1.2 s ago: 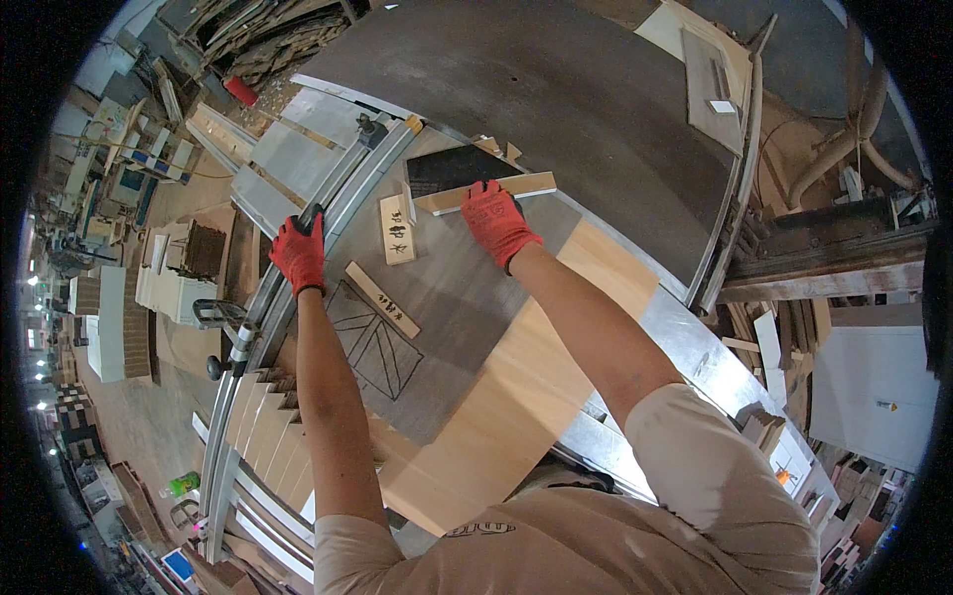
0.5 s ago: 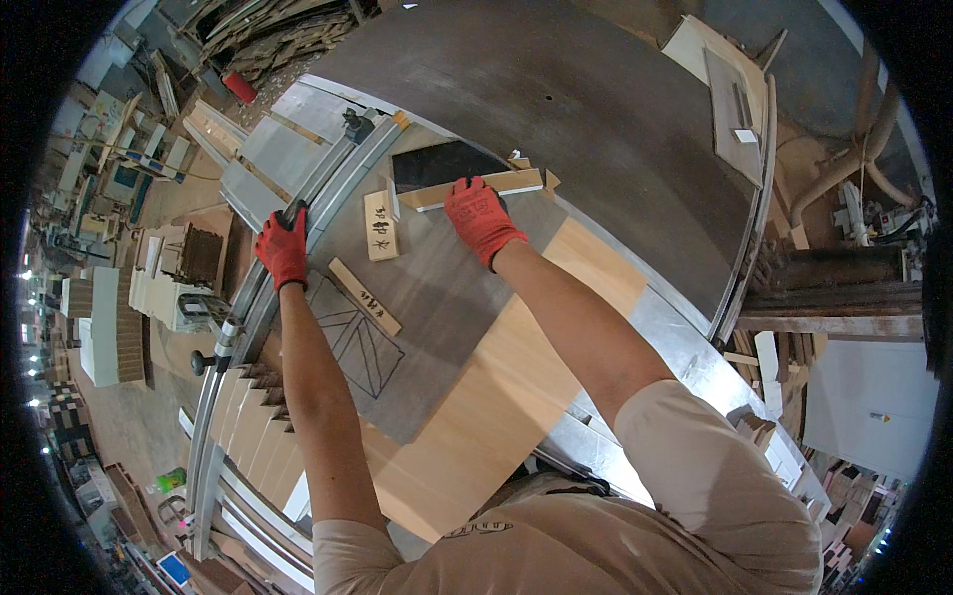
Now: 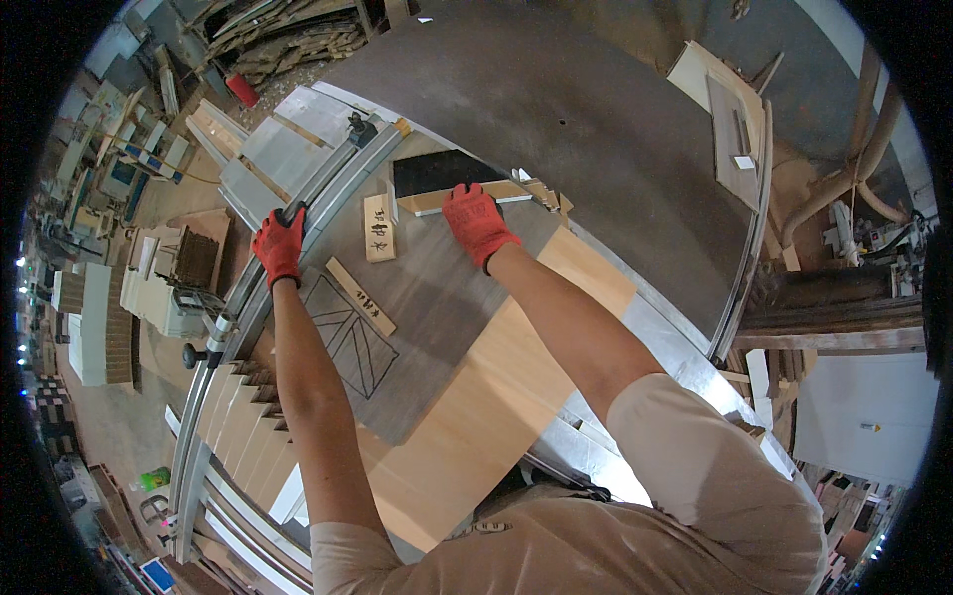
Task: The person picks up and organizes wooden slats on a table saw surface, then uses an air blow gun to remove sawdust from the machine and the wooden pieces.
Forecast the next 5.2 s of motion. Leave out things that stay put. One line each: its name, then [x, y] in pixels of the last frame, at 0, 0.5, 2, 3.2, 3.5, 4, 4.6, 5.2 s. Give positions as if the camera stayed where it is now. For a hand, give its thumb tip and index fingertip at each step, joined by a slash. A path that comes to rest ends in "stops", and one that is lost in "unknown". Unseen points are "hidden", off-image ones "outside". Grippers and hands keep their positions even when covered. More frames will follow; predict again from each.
mitered wooden slat with white edge: [468, 196] [468, 197] [605, 308] [736, 470] [735, 464] [731, 460] hidden hidden
orange air blow gun: [766, 493] [766, 493] [766, 493] [766, 493] [766, 493] [766, 493] [788, 509] [621, 312]
sliding saw table with aluminum fence: [313, 220] [316, 216] [297, 235] stops
left hand: [302, 211]/[275, 212] [309, 212]/[281, 214] [545, 360]/[532, 328] [727, 462]/[722, 456] [741, 455]/[733, 465] [736, 453]/[730, 458] [542, 388]/[522, 354] [428, 351]/[395, 329]
right hand: [457, 209]/[458, 199] [465, 212]/[463, 201] [640, 364]/[656, 345] [700, 512]/[714, 520] [758, 493]/[759, 482] [748, 460]/[739, 447] [776, 503]/[780, 500] [623, 277]/[589, 280]

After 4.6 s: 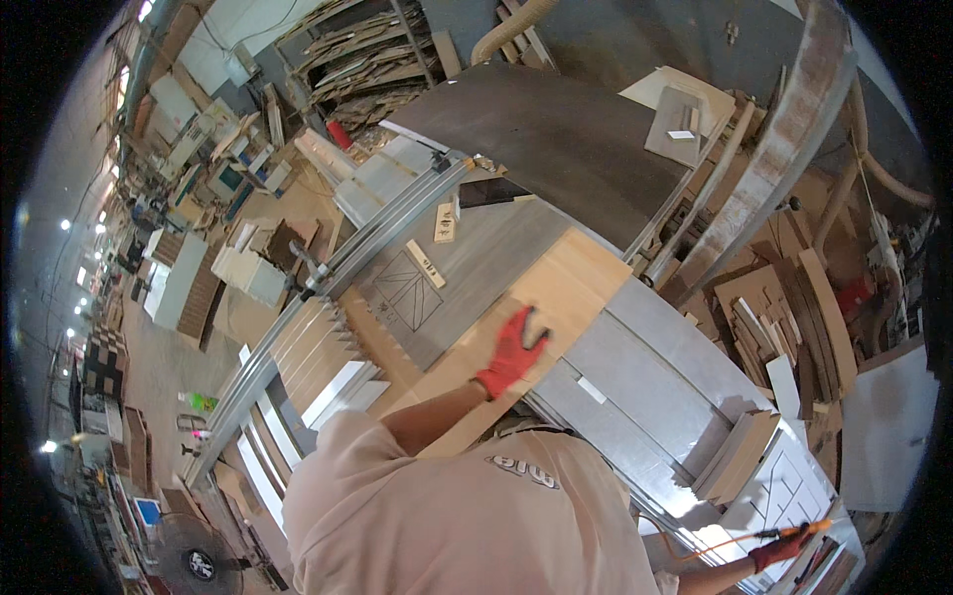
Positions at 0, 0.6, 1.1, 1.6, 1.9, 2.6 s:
orange air blow gun: [812, 530] [571, 235] [516, 185] [566, 179] [579, 177] [530, 173]
left hand: [548, 338]/[533, 308] [469, 310]/[447, 289] stops
right hand: [798, 523]/[804, 522] [593, 235]/[574, 243] [529, 171]/[525, 186] [575, 174]/[566, 182] [596, 173]/[582, 179] [544, 191]/[544, 197]

